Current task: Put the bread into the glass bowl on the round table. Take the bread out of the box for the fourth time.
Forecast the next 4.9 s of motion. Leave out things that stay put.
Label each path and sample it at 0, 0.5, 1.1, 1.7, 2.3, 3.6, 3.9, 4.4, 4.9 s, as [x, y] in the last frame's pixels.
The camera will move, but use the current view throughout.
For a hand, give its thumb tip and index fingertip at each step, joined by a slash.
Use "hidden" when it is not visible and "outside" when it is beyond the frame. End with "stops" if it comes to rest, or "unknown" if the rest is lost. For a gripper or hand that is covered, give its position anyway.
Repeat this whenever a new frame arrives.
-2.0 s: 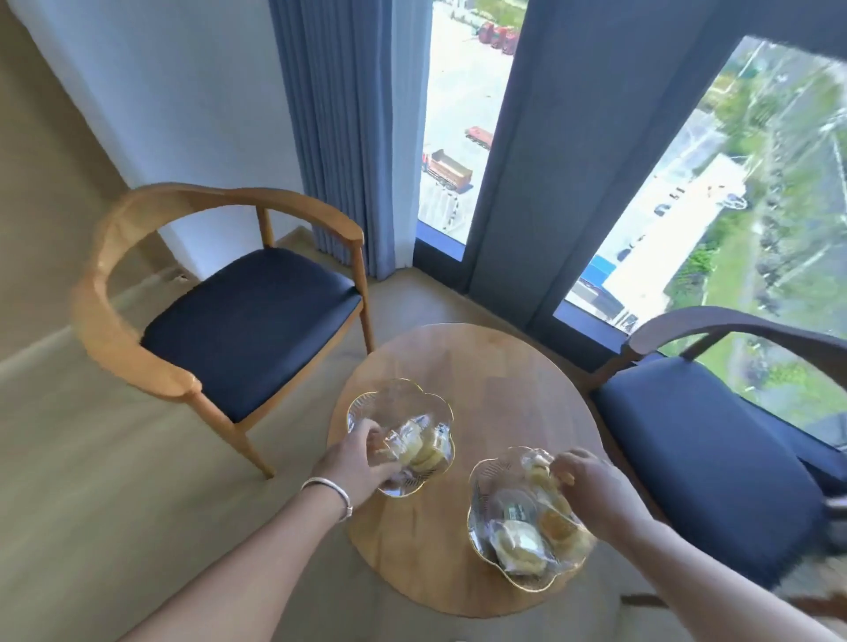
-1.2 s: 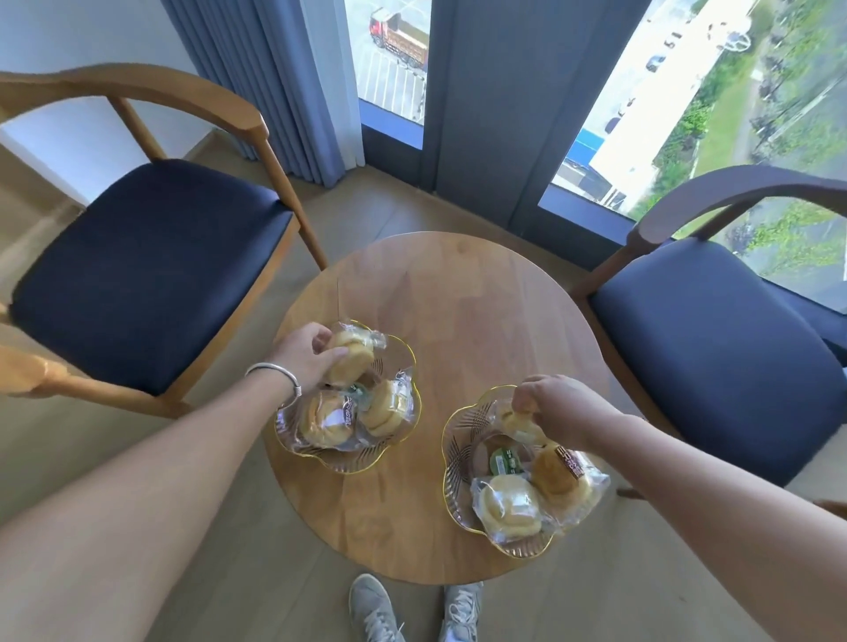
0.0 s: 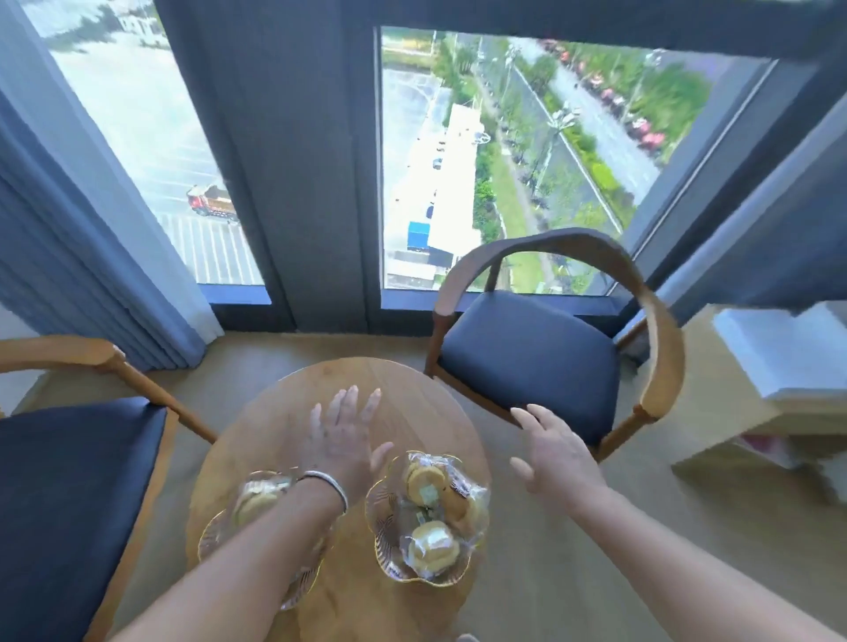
left hand: [389, 437]/[374, 386] [780, 481]/[782, 408] outside outside outside outside/[838, 324] outside/[837, 335] outside outside
right hand: [509, 460]/[515, 407] outside outside outside outside outside outside outside outside

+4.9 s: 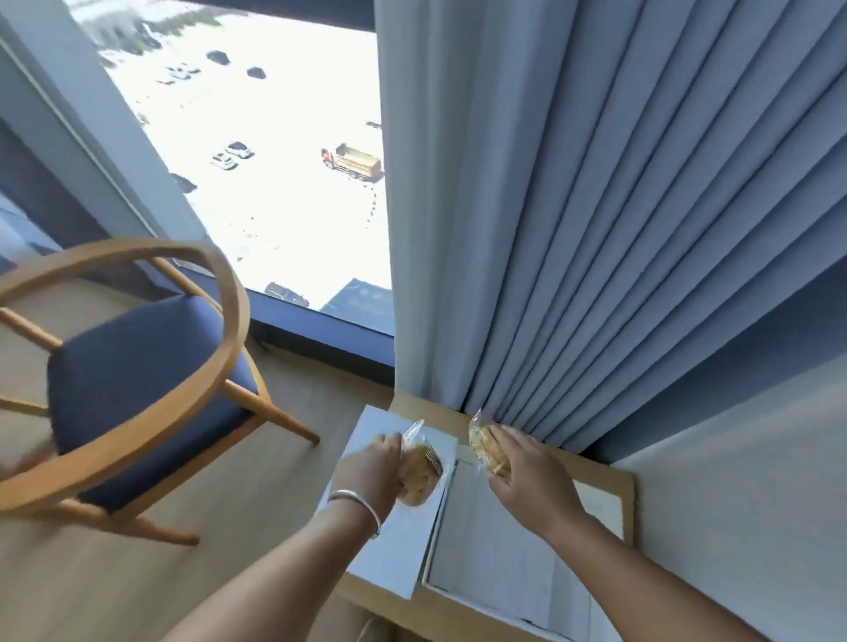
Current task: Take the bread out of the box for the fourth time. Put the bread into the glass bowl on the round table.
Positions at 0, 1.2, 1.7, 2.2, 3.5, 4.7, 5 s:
wrapped brown bread: [417, 470] outside outside outside outside outside outside
wrapped golden sandwich bread: [488, 447] outside outside outside outside outside outside
left hand: [390, 474]/[394, 448] outside outside outside outside outside outside
right hand: [487, 467]/[492, 420] outside outside outside outside outside outside

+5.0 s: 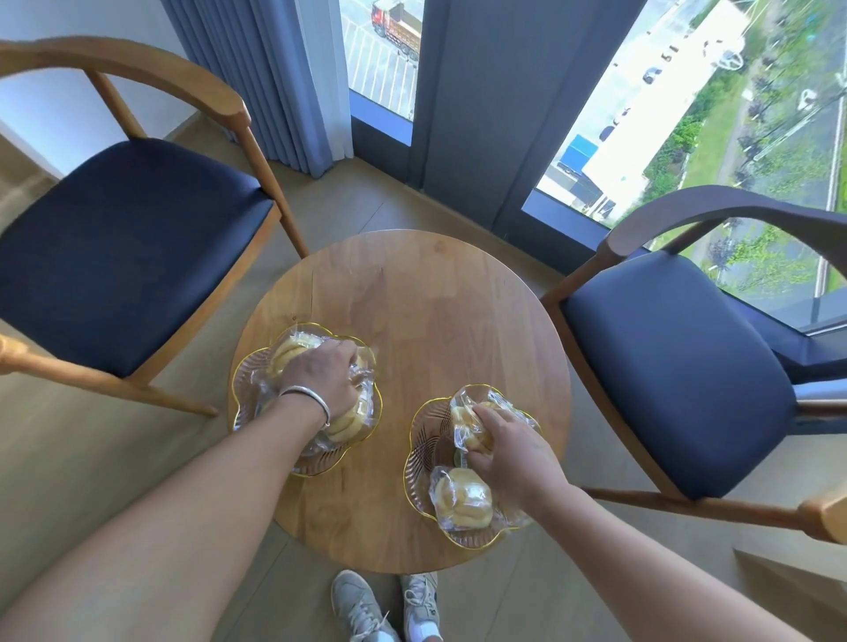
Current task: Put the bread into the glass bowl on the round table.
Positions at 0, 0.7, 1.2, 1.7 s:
wrapped brown bread: [357, 363] [351, 379] [334, 382] [334, 382]
wrapped golden sandwich bread: [470, 424] [463, 437] [432, 441] [432, 457]
left hand: [340, 380]/[350, 365] [346, 407]/[351, 366] [286, 422]/[271, 381] [292, 432]/[277, 387]
right hand: [468, 449]/[473, 400] [460, 462]/[471, 423] [438, 466]/[441, 426] [442, 462]/[444, 456]

